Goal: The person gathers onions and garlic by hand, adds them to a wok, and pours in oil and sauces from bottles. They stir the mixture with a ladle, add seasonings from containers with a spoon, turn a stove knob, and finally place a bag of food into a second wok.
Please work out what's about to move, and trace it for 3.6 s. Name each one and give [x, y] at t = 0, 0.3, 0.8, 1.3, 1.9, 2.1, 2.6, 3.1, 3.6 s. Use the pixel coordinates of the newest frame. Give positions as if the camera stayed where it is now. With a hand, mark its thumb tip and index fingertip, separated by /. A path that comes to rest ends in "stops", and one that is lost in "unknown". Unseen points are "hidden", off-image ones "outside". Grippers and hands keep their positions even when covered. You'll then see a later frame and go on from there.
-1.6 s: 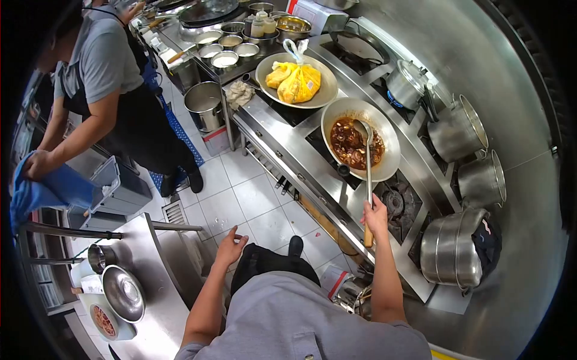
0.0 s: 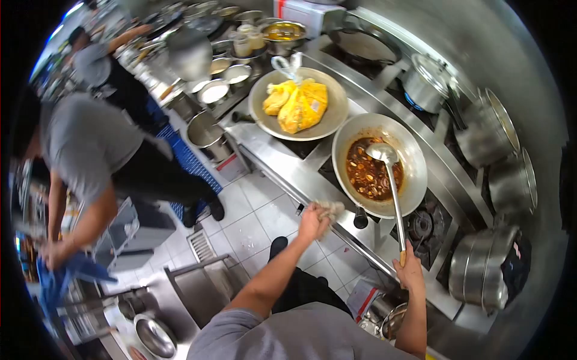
steel ladle with wooden handle: [396, 198] [398, 210] [393, 211] stops
beige cleaning rag: [328, 214] [274, 311] outside hidden hidden hidden hidden hidden hidden
wok with yellow bag of food: [298, 104] [298, 104] [298, 104] [298, 104] [280, 116] [271, 152] [314, 271] [393, 313] [429, 273]
left hand: [323, 218]/[325, 208] [266, 290]/[267, 289] outside/[199, 359] [188, 334]/[183, 340] [211, 157]/[225, 164] [225, 165]/[234, 168] [267, 303]/[265, 292] [351, 338]/[352, 328] [399, 293]/[397, 283]
right hand: [396, 262]/[410, 241] [398, 255]/[408, 235] [346, 265]/[347, 246] [260, 107]/[242, 120] [260, 157]/[263, 161] [245, 206]/[246, 214] [308, 328]/[311, 333] outside [412, 323]/[412, 326]

